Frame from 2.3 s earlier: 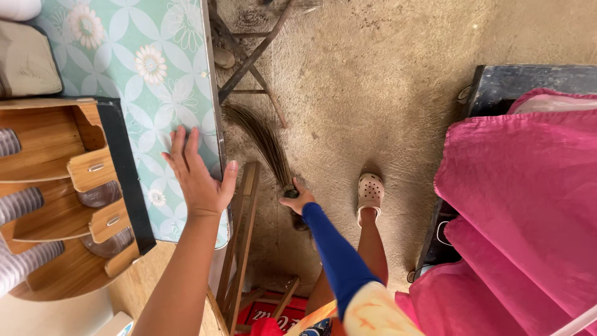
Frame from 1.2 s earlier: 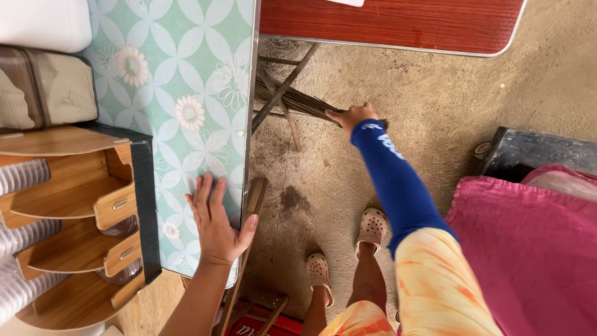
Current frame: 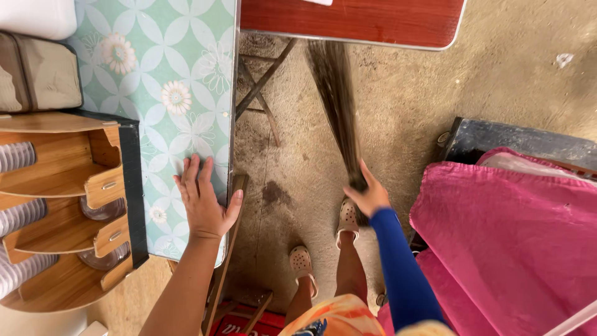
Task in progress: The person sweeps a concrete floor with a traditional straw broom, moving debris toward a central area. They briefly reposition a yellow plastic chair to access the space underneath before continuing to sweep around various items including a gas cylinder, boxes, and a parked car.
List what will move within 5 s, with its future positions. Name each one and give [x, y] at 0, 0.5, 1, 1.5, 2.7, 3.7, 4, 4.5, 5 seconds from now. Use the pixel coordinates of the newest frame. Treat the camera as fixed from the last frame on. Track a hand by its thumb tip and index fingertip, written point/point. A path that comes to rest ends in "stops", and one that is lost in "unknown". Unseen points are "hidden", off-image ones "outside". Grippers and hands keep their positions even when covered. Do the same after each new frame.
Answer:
straw stick broom: [343, 126] [346, 162] [359, 173] [371, 186] [330, 153] [379, 199] [393, 221] [338, 241] [362, 283]
right hand: [345, 190]/[364, 160] [347, 221]/[365, 189] [363, 221]/[380, 191] [389, 234]/[397, 208] [347, 193]/[357, 173] [394, 231]/[391, 228] [394, 263]/[394, 249] [349, 270]/[346, 261] [377, 297]/[371, 296]

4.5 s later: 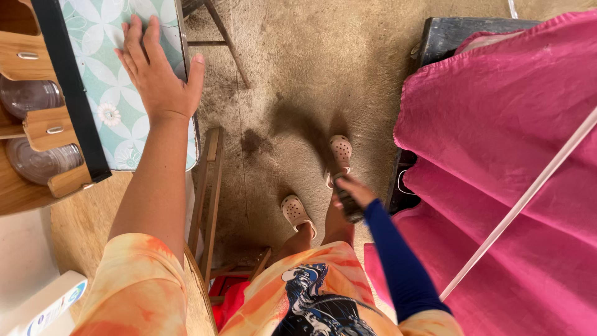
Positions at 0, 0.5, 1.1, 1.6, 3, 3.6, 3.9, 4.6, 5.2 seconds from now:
straw stick broom: [326, 157] [355, 186] [409, 44] outside outside outside outside outside outside
left hand: [198, 58]/[152, 19] [200, 58]/[156, 15] [196, 67]/[152, 27] [200, 6]/outside outside outside outside unknown
right hand: [341, 182]/[337, 178] [373, 195]/[367, 198] [432, 76]/[423, 73] outside outside outside outside outside outside

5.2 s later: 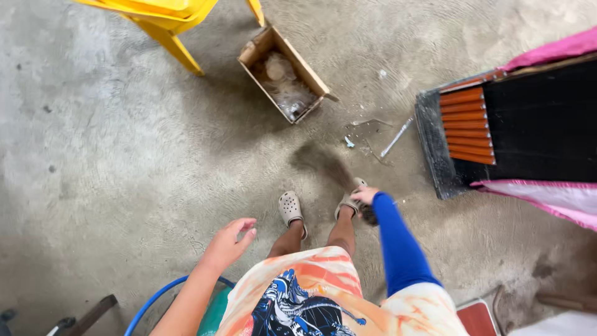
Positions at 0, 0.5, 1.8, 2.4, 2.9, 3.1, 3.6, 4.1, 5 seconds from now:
straw stick broom: [340, 177] [408, 254] [382, 134] [389, 97] [384, 67] [371, 42] [388, 131] [365, 115] outside
left hand: [254, 232]/[254, 220] [306, 202]/[307, 193] [278, 133]/[279, 128] [277, 129]/[271, 131] [278, 135]/[275, 133] [289, 129]/[288, 127] [292, 152]/[292, 146] [254, 158]/[252, 144] outside
right hand: [346, 193]/[351, 184] [412, 291]/[420, 279] [372, 142]/[373, 146] [379, 125]/[395, 119] [374, 110]/[393, 94] [358, 73]/[378, 56] [389, 181]/[404, 153] [384, 140]/[385, 126] outside/[18, 162]

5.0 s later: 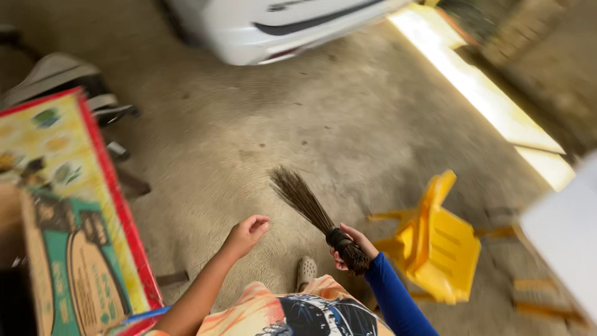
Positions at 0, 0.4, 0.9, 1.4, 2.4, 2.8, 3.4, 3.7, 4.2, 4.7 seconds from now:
straw stick broom: [319, 218] [257, 146] [170, 54] outside outside outside outside outside outside outside
left hand: [266, 226]/[266, 222] [220, 193]/[219, 189] [127, 84]/[130, 88] outside/[74, 0] outside outside outside outside outside outside
right hand: [344, 225]/[333, 239] [277, 143]/[274, 158] [187, 49]/[186, 65] outside outside outside outside outside outside outside

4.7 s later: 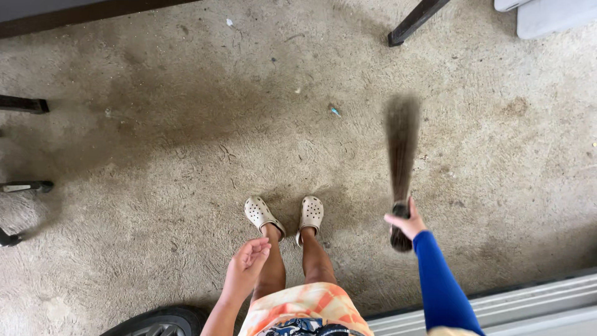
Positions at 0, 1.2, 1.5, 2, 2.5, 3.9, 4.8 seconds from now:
straw stick broom: [401, 175] [227, 195] [249, 152] [220, 147] [205, 123] [252, 59] [231, 18]
left hand: [266, 251]/[268, 241] [207, 252]/[207, 245] [172, 256]/[173, 247] [122, 256]/[120, 247] [113, 187]/[95, 178] [188, 145]/[158, 139] [146, 122]/[112, 113]
right hand: [386, 219]/[412, 197] [240, 230]/[248, 198] [256, 194]/[272, 160] [246, 187]/[254, 153] [223, 153]/[235, 154] [257, 91]/[266, 80] [237, 51]/[242, 39]

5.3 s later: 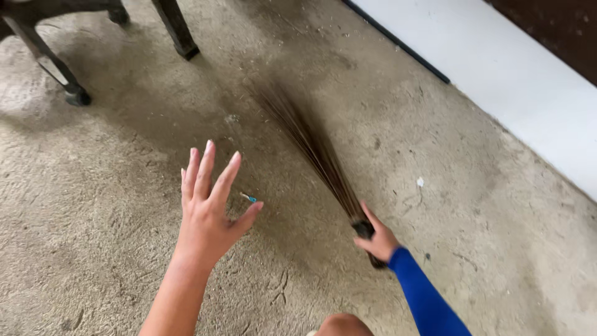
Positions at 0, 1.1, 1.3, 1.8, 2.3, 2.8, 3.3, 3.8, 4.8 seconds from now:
straw stick broom: [331, 177] [337, 165] [290, 220] [293, 241] [264, 22] [261, 12] outside [315, 40] [250, 63]
left hand: [261, 205]/[238, 156] [223, 225]/[204, 182] [250, 237]/[234, 196] [200, 328]/[165, 266] [43, 165]/outside [127, 117]/[98, 94] [147, 92]/[129, 77] [154, 100]/[140, 87] outside
right hand: [354, 240]/[364, 200] [345, 242]/[358, 206] [334, 296]/[333, 254] outside/[344, 262] [270, 82]/[294, 42] [278, 49]/[298, 29] [296, 32]/[319, 4] [344, 95]/[361, 56] [290, 127]/[301, 81]

